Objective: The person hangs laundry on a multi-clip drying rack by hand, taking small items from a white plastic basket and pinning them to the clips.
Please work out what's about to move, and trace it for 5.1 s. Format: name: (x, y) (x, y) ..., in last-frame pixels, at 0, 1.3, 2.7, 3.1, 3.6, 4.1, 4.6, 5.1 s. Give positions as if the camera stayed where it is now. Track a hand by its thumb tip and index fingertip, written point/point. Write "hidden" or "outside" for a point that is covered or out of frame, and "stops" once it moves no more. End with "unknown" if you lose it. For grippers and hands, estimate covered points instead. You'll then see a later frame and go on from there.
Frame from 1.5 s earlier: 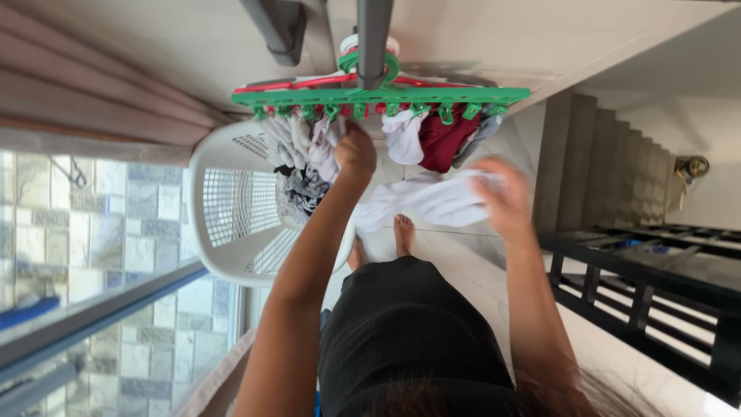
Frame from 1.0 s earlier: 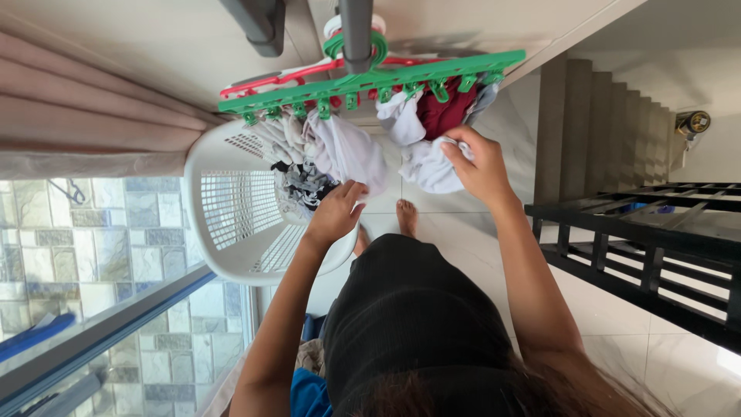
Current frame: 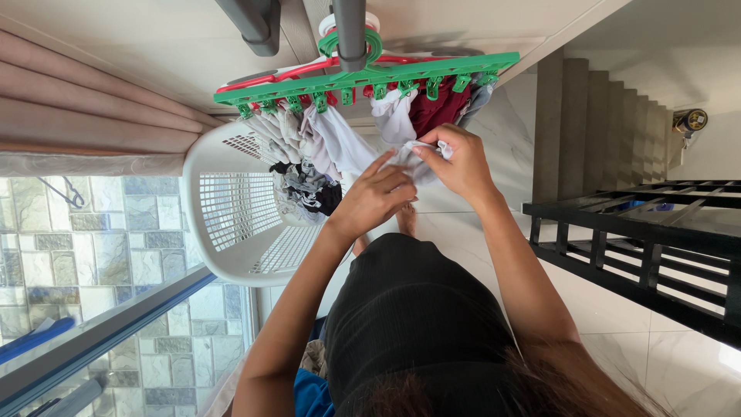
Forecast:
white garment: (376, 160) (346, 144) (352, 141) (356, 142) (362, 136) (365, 134) (362, 132) (376, 153)
green clip hanger: (364, 78) (370, 78) (368, 80) (368, 80) (368, 80) (370, 78) (371, 79) (380, 91)
left hand: (405, 201)/(407, 193) (335, 128)/(327, 119) (329, 138)/(326, 118) (392, 171)/(384, 165) (376, 165)/(372, 156) (377, 159)/(375, 150) (365, 153)/(367, 144) (371, 138)/(370, 137)
right hand: (416, 149)/(423, 145) (358, 94)/(357, 93) (389, 152)/(379, 131) (401, 161)/(413, 139) (391, 105)/(387, 116) (382, 113)/(377, 100) (405, 90)/(382, 88) (402, 106)/(384, 102)

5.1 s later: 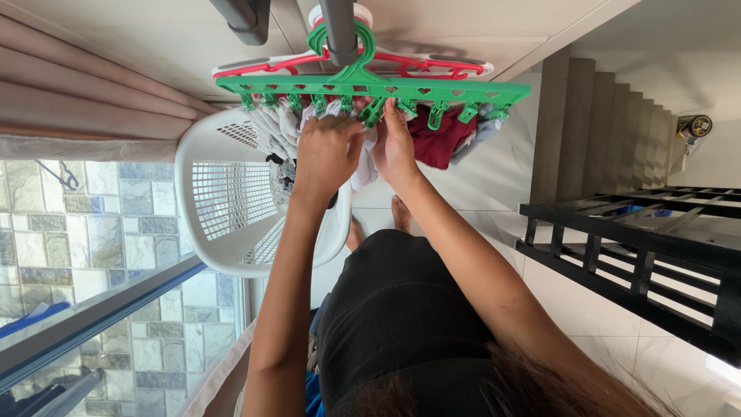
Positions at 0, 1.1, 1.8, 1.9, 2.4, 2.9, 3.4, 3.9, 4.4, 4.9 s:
white garment: (364, 151) (333, 177) stops
green clip hanger: (368, 86) (343, 78) (354, 89) (354, 104) (346, 120) (347, 128) (350, 124) (345, 131) (337, 115) (367, 46)
red clip hanger: (353, 60) (368, 58) (386, 64) (424, 60) (433, 61) (407, 90) (462, 72) (495, 37) outside outside
white plastic hanger: (284, 58) hidden hidden (429, 30) (433, 24) (336, 57) stops
left hand: (359, 134)/(358, 133) (350, 88)/(311, 47) (353, 103)/(334, 73) (358, 119)/(336, 91) (360, 118)/(325, 113) (358, 126)/(320, 118) (360, 121)/(325, 114) (355, 131)/(315, 122) (353, 113)/(312, 106) (366, 52)/(331, 39)
right hand: (394, 101)/(376, 96) (442, 37)/(432, 32) (417, 60)/(426, 51) (432, 50)/(443, 40) (435, 43)/(440, 32) (418, 84)/(422, 74) (456, 48)/(458, 42) (458, 5)/outside outside (671, 32)/(668, 17)

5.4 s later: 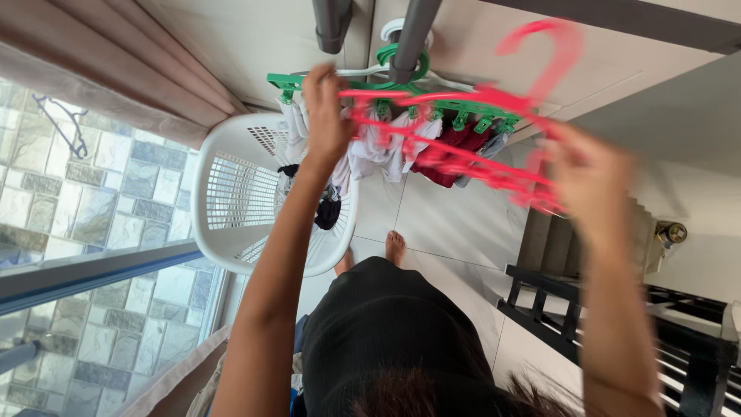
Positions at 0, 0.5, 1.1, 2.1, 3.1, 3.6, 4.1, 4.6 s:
red clip hanger: (469, 137) (381, 139) (400, 124) stops
pale lavender underwear: hidden hidden hidden hidden (264, 238) (225, 213) (230, 207) (192, 196)
black underwear: (328, 212) (328, 212) (328, 212) (338, 251) (293, 255) (263, 248) (203, 228) (197, 215)
left hand: (361, 104)/(337, 78) (240, 205)/(231, 196) (255, 283)/(242, 275) (215, 263)/(208, 255) (214, 268)/(204, 258) (177, 284)/(182, 264) (127, 266)/(123, 252) (107, 227)/(96, 214)
right hand: (549, 147)/(553, 125) (427, 130)/(426, 116) (322, 238)/(312, 224) (320, 241)/(325, 230) (288, 245)/(284, 242) (285, 229)/(271, 219) (250, 240)/(237, 208) (226, 226)/(213, 209)

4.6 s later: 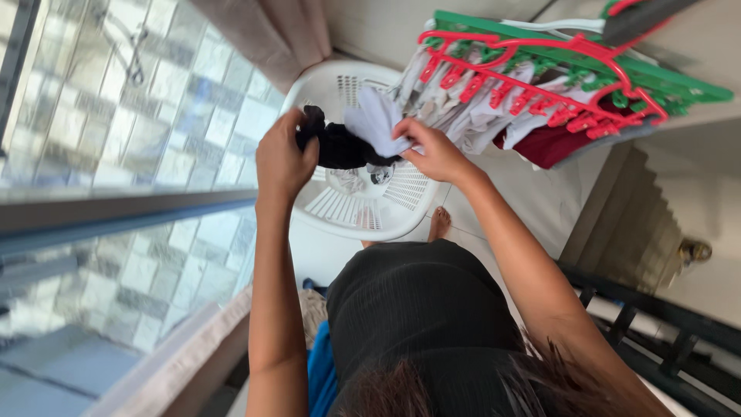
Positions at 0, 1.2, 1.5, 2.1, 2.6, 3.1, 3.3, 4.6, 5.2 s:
red clip hanger: (542, 79) (542, 79) (542, 79) (526, 86) (510, 91) (487, 90) (487, 88) (501, 84) (524, 102)
pale lavender underwear: (376, 122) (396, 134) (400, 116) (381, 147) (388, 134) (377, 140) (376, 139) (379, 139) (377, 149)
black underwear: (339, 146) (377, 170) (354, 183) (352, 167) (353, 164) (345, 151) (343, 158) (339, 158) (327, 156)
left hand: (311, 139)/(304, 125) (374, 127)/(368, 112) (364, 141)/(379, 135) (379, 133)/(377, 129) (388, 124)/(391, 121) (369, 124)/(375, 115) (366, 127)/(371, 118) (364, 123)/(372, 113) (361, 129)/(367, 127)
right hand: (402, 155)/(396, 137) (415, 124)/(423, 117) (429, 128)/(410, 102) (421, 86)/(421, 74) (418, 89)/(403, 76) (396, 89)/(385, 72) (396, 89)/(387, 75) (408, 92)/(388, 80) (422, 117)/(409, 109)

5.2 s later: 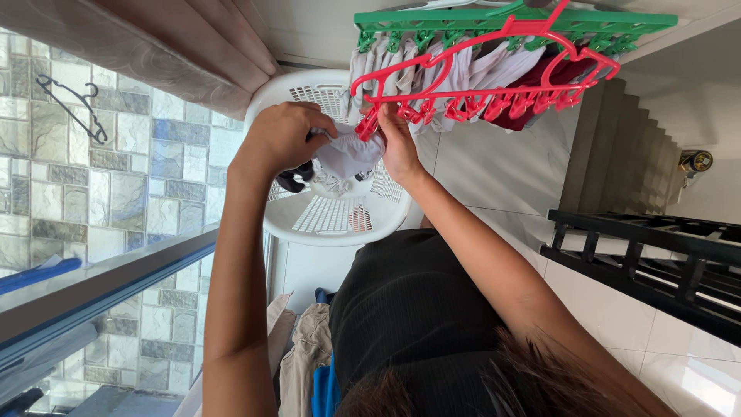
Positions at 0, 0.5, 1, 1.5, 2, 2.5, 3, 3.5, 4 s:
red clip hanger: (486, 75) (498, 77) (496, 71) (472, 52) stops
pale lavender underwear: (346, 155) (349, 157) (345, 155) (341, 175) (293, 173) (312, 182) (350, 166) (362, 179) (371, 182)
black underwear: (294, 176) (298, 170) (298, 174) (335, 199) (319, 198) (318, 208) (346, 211) (291, 184) (348, 183)
left hand: (324, 140)/(329, 137) (314, 132)/(321, 127) (307, 133)/(306, 150) (343, 155)/(339, 156) (288, 160)/(296, 156) (308, 176)/(312, 162) (316, 159)/(341, 151) (339, 186)/(337, 173) (363, 156)/(355, 132)
right hand: (386, 110)/(371, 104) (390, 115)/(373, 118) (397, 116)/(375, 114) (360, 128)/(360, 116) (345, 140)/(337, 137) (344, 146)/(332, 149) (401, 115)/(369, 122) (390, 169)/(402, 160) (359, 156)/(362, 146)

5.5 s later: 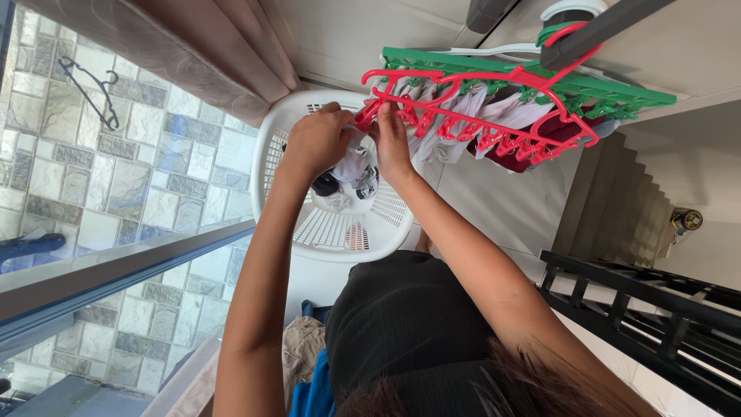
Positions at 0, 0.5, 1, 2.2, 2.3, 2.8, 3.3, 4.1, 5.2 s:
red clip hanger: (480, 107) (487, 109) (506, 99) stops
pale lavender underwear: (352, 160) (359, 169) (391, 136) stops
black underwear: (324, 183) (320, 182) (351, 171) (394, 152) (397, 158) (428, 164) (445, 189) (414, 246) (569, 187)
left hand: (350, 132)/(351, 127) (355, 136)/(353, 132) (327, 122)/(346, 122) (339, 188)/(332, 174) (367, 191)/(361, 165) (394, 155)/(390, 146) (413, 192)/(398, 173) (412, 218)/(420, 214) (579, 182)/(573, 170)
right hand: (388, 106)/(368, 104) (393, 117)/(374, 115) (391, 137)/(404, 113) (428, 145)/(427, 115) (412, 153)/(420, 116) (464, 145)/(505, 141) (477, 197)/(482, 172) (452, 286)/(448, 264) (620, 144)/(601, 139)

